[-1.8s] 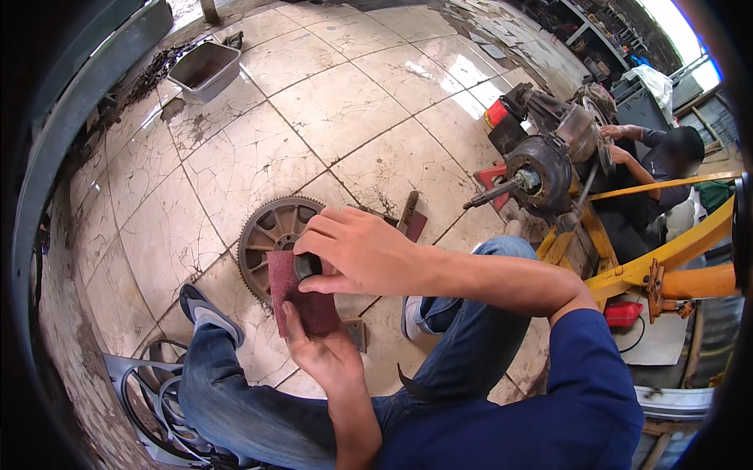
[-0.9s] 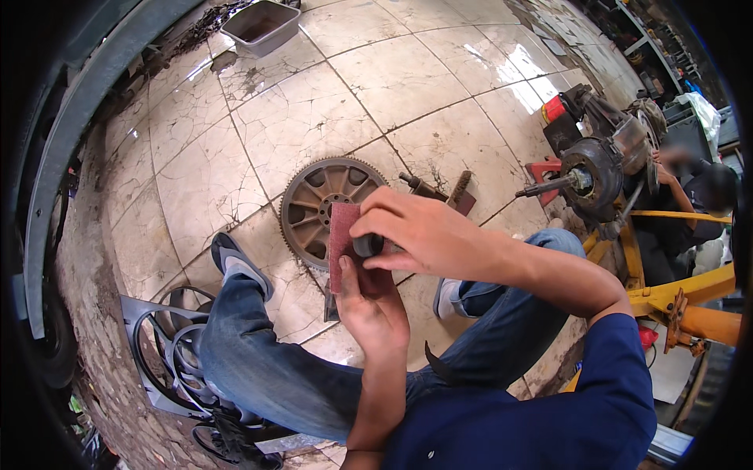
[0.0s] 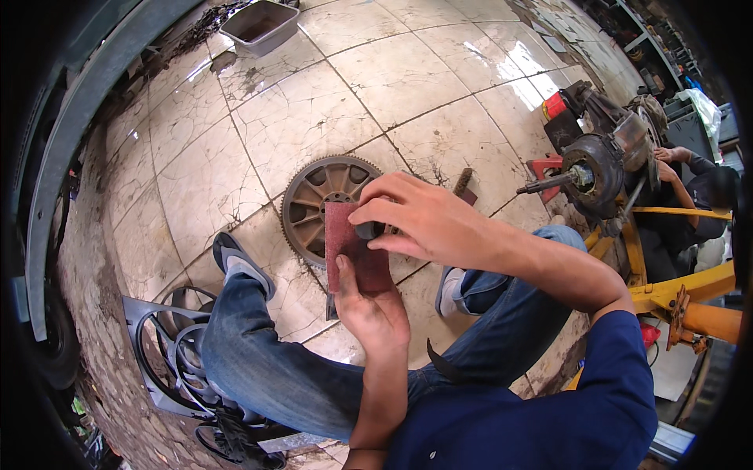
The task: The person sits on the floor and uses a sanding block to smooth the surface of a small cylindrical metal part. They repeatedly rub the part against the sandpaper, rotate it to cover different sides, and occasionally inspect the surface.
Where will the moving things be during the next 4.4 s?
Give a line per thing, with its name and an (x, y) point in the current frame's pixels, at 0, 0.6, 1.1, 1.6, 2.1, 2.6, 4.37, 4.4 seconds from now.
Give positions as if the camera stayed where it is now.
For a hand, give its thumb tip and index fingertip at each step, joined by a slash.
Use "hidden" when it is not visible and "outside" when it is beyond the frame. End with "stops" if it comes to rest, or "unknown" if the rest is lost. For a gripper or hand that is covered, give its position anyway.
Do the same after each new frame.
red sandpaper sheet: (354, 249) (343, 243) (335, 241) (351, 252) (335, 246) (339, 239) (352, 254) (351, 254)
small black cylindrical bushing: (369, 229) (365, 251) (353, 258) (363, 229) (358, 251) hidden (363, 249) (363, 247)
right hand: (381, 253)/(361, 228) (376, 271)/(359, 243) (366, 274)/(346, 249) (375, 249)/(353, 227) (381, 261)/(354, 242) (377, 272)/(355, 259) (381, 260)/(361, 231) (382, 259)/(361, 231)

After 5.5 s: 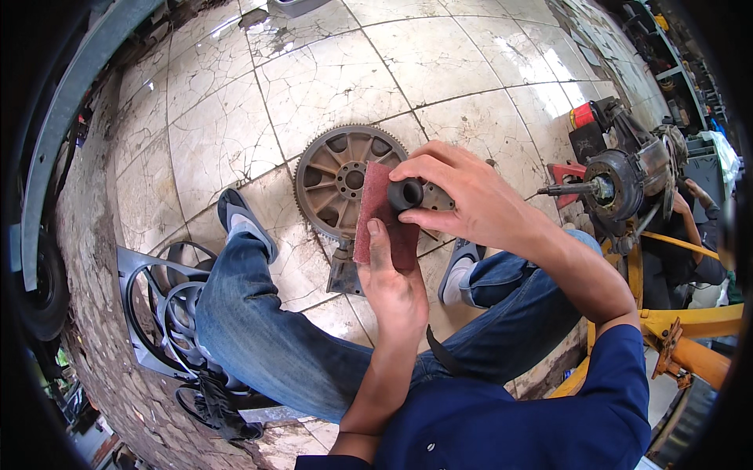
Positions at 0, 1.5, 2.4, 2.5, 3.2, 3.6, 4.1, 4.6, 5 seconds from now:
red sandpaper sheet: (384, 219) (376, 214) (383, 214) (388, 214) (386, 211) (400, 205) (395, 207) stops
small black cylindrical bushing: (405, 194) (395, 206) (403, 209) (410, 189) (443, 137) (439, 151) (436, 163) (431, 179) (430, 191)
left hand: (366, 223)/(381, 189) (377, 221)/(378, 188) (371, 226)/(380, 197) (373, 222)/(384, 190) (360, 221)/(369, 196) (373, 222)/(381, 186) (382, 220)/(379, 192) (394, 219)/(381, 194) (406, 226)/(391, 193)
right hand: (413, 218)/(401, 177) (406, 231)/(389, 191) (409, 226)/(405, 192) (411, 212)/(408, 176) (437, 161)/(447, 127) (437, 178)/(441, 136) (436, 190)/(434, 144) (435, 202)/(426, 160) (440, 214)/(424, 176)

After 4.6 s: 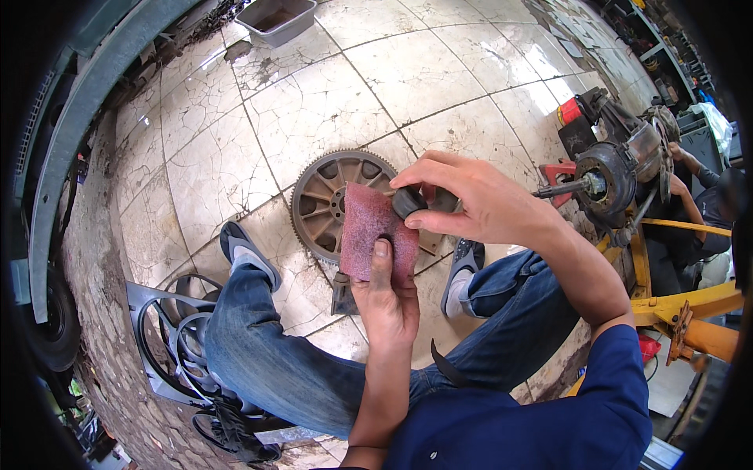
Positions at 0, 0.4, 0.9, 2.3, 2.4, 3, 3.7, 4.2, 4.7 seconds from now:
red sandpaper sheet: (376, 233) (377, 236) (376, 240) (405, 235) (399, 233) (383, 231) (404, 246) stops
small black cylindrical bushing: (408, 203) (409, 215) (408, 216) (410, 195) (410, 193) (404, 213) (397, 219) (398, 219) (402, 197)
left hand: (378, 245)/(367, 221) (388, 251)/(375, 220) (387, 247)/(369, 218) (419, 241)/(410, 221) (407, 240)/(401, 221) (386, 240)/(378, 220) (382, 244)/(385, 228) (385, 245)/(384, 220) (390, 247)/(386, 223)
right hand: (413, 226)/(403, 186) (419, 236)/(403, 201) (415, 243)/(396, 199) (405, 216)/(406, 181) (405, 214)/(408, 181) (402, 230)/(407, 200) (397, 243)/(389, 208) (393, 245)/(391, 207) (394, 222)/(398, 187)

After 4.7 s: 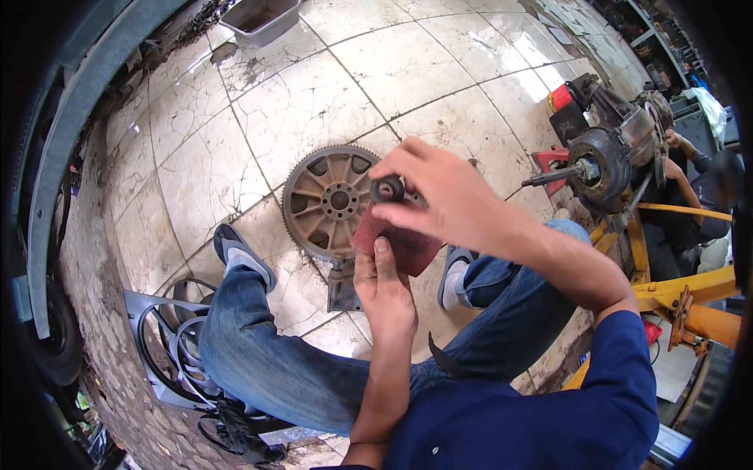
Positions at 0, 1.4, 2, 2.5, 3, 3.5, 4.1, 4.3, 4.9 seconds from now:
red sandpaper sheet: (397, 239) (278, 144) (366, 177) (349, 166) (378, 157) (378, 165) (325, 151) (326, 186) (254, 164)
small black cylindrical bushing: (388, 189) (397, 182) (398, 161) (414, 130) (403, 137) (402, 150) (388, 215) (380, 235) (368, 235)
left hand: (379, 241)/(375, 217) (277, 145)/(281, 127) (355, 155)/(368, 151) (341, 149)/(348, 146) (359, 138)/(377, 131) (352, 140)/(372, 135) (320, 150)/(320, 133) (318, 199)/(332, 184) (252, 178)/(256, 165)
right hand: (381, 215)/(384, 180) (405, 199)/(391, 169) (404, 181)/(390, 146) (414, 150)/(415, 111) (399, 158)/(395, 124) (399, 170)/(393, 137) (398, 228)/(383, 203) (390, 243)/(372, 229) (369, 244)/(368, 231)

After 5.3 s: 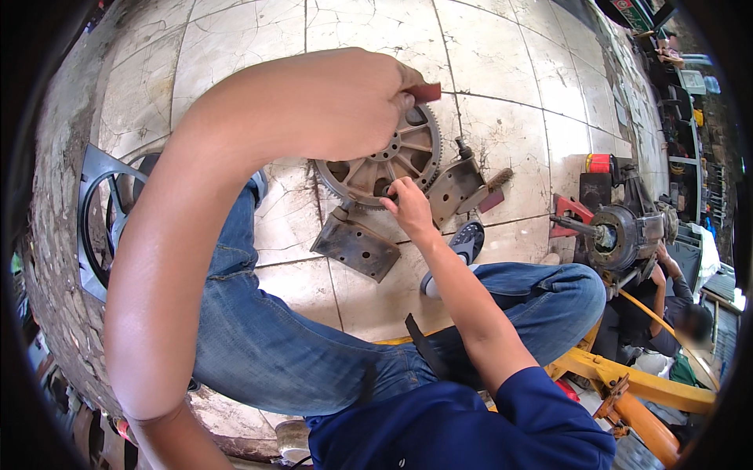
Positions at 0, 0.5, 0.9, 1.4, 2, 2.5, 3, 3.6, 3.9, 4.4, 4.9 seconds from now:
red sandpaper sheet: (425, 93) (416, 121) (405, 120) (409, 128) (350, 230) (340, 271) stops
small dark grey cylindrical bushing: (347, 204) (348, 202) (349, 201) (349, 199) (389, 232) (385, 236) (384, 249) (391, 248) (392, 230) (403, 208) (394, 190)
rusty metal bracket plate with holes and pin: (356, 246) (356, 246) (356, 246) (354, 246) (364, 274) (371, 286) (369, 292) (375, 292) (392, 295) (407, 299) (439, 318)
left hand: (383, 102)/(396, 92) (376, 124)/(382, 119) (374, 121)/(391, 112) (368, 131)/(387, 127) (338, 225)/(331, 218) (372, 253)/(367, 233) (379, 267)/(368, 245) (386, 267)/(370, 255) (391, 253)/(375, 243) (394, 234)/(371, 216) (404, 225)/(381, 210)
right hand: (383, 203)/(392, 191) (355, 216)/(338, 204) (350, 208)/(342, 206) (356, 202)/(347, 195) (392, 230)/(389, 225) (390, 254)/(388, 241) (395, 259)/(392, 250) (396, 241)/(397, 241) (397, 217)/(398, 217) (418, 209)/(420, 199) (403, 162)/(402, 161)

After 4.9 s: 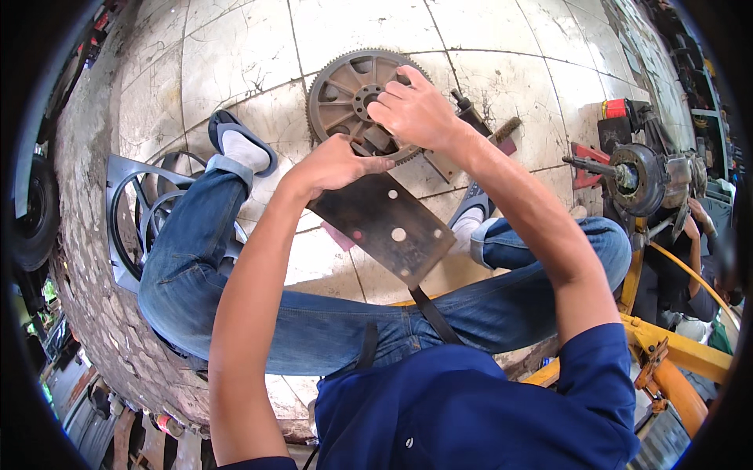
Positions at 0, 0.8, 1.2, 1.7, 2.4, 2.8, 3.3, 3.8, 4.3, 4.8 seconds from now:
red sandpaper sheet: (339, 236) (339, 236) (339, 236) (339, 236) (339, 236) (339, 236) (339, 236) (353, 227) (351, 228) (317, 154)
small dark grey cylindrical bushing: (378, 136) (367, 144) (367, 140) (373, 142) (472, 117) (471, 113) (459, 129) (453, 142) (424, 155) (412, 172)
rusty metal bracket plate with holes and pin: (384, 222) (363, 222) (397, 242) (398, 237) (356, 221) (376, 231) (397, 225) (391, 223) stops
left hand: (392, 169)/(374, 161) (376, 178)/(351, 167) (392, 169)/(373, 165) (394, 174)/(375, 174) (367, 203)/(344, 191) (390, 212)/(373, 198) (401, 203)/(385, 179) (353, 213)/(335, 195) (338, 218)/(332, 208) (299, 167)/(296, 161)
right hand: (386, 111)/(384, 110) (378, 129)/(375, 124) (356, 114)/(375, 114) (369, 136)/(372, 124) (442, 139)/(455, 122) (456, 120)/(438, 111) (461, 138)/(440, 102) (443, 174)/(443, 103) (421, 182)/(413, 130) (409, 192)/(400, 161)

